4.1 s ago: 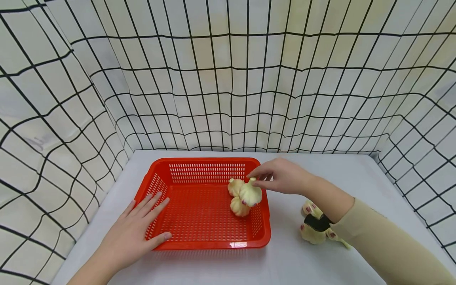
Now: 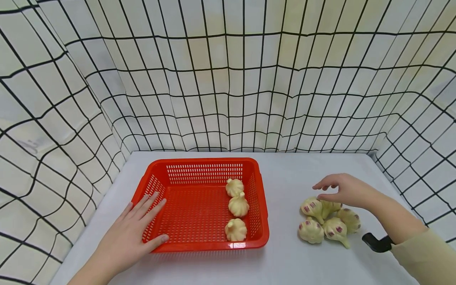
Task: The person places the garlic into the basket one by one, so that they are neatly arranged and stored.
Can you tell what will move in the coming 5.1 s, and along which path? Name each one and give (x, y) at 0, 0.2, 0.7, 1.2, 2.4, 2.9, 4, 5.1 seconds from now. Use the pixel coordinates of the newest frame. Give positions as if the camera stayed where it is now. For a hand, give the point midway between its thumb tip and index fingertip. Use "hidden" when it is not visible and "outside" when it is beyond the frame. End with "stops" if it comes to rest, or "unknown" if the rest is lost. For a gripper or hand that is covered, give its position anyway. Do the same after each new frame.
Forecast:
garlic bulb: (330, 206) (330, 206) (330, 206) (327, 201) (338, 193) (340, 195) (341, 197) (337, 189)
right hand: (305, 194) (311, 194) (315, 200) (316, 200) (330, 191) (334, 195) (335, 194) (333, 183)

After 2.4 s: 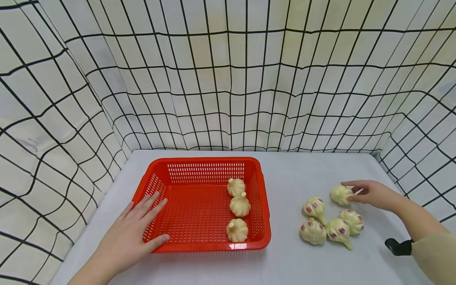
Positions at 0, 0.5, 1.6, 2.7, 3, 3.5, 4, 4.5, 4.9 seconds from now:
garlic bulb: (342, 195) (344, 196) (344, 198) (341, 190) (337, 183) (318, 169) (286, 160) (250, 161) (225, 169)
right hand: (333, 192) (337, 195) (338, 195) (336, 183) (331, 176) (313, 161) (282, 150) (244, 150) (214, 160)

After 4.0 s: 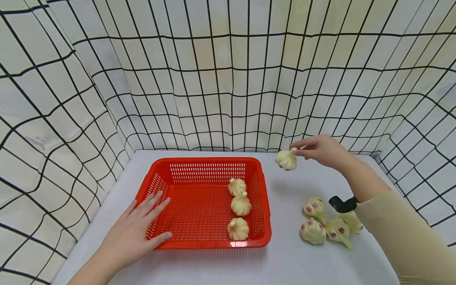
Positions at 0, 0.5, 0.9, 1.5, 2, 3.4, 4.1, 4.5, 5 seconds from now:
garlic bulb: (286, 160) (251, 160) (226, 169) (214, 182) (217, 186) (222, 189) stops
right hand: (282, 151) (245, 151) (216, 160) (204, 173) (207, 178) (215, 181) (216, 178) (215, 177) (219, 170)

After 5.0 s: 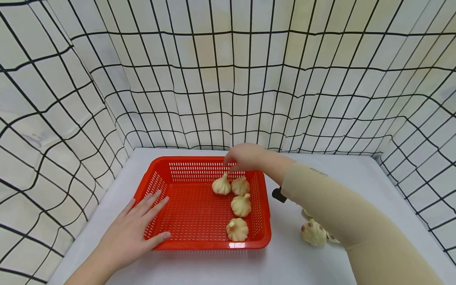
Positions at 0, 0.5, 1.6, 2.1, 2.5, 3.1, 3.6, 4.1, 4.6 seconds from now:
garlic bulb: (306, 213) (306, 213) (306, 213) (306, 213) (312, 208) (306, 205) (301, 203) stops
right hand: (219, 169) (231, 164) (292, 191) (305, 202) (302, 207) (292, 205) (287, 200) (285, 204) (290, 199)

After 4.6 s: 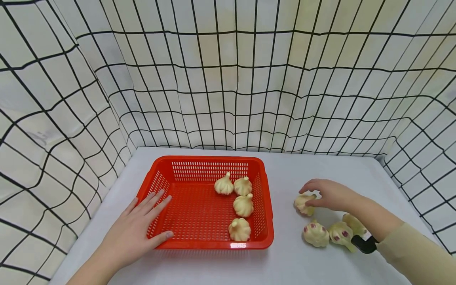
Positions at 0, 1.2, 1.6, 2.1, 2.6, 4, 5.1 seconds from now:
garlic bulb: (305, 204) (304, 198) (300, 187) (280, 174) (252, 171) (223, 199) (223, 202)
right hand: (292, 199) (299, 191) (296, 179) (275, 164) (245, 161) (211, 190) (213, 188)

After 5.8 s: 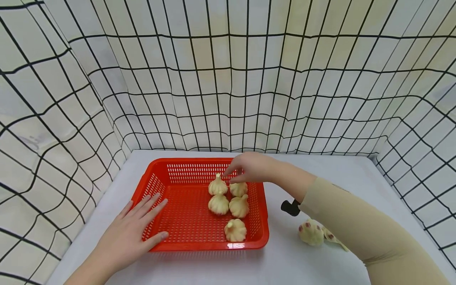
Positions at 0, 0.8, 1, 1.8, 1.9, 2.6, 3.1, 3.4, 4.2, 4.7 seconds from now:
garlic bulb: (311, 233) (311, 233) (311, 233) (311, 233) (311, 233) (309, 232) (304, 221) (300, 212) (298, 205) (297, 206)
right hand: (219, 180) (258, 185) (268, 192) (300, 214) (300, 216) (296, 228) (292, 216) (289, 207) (289, 199) (289, 201)

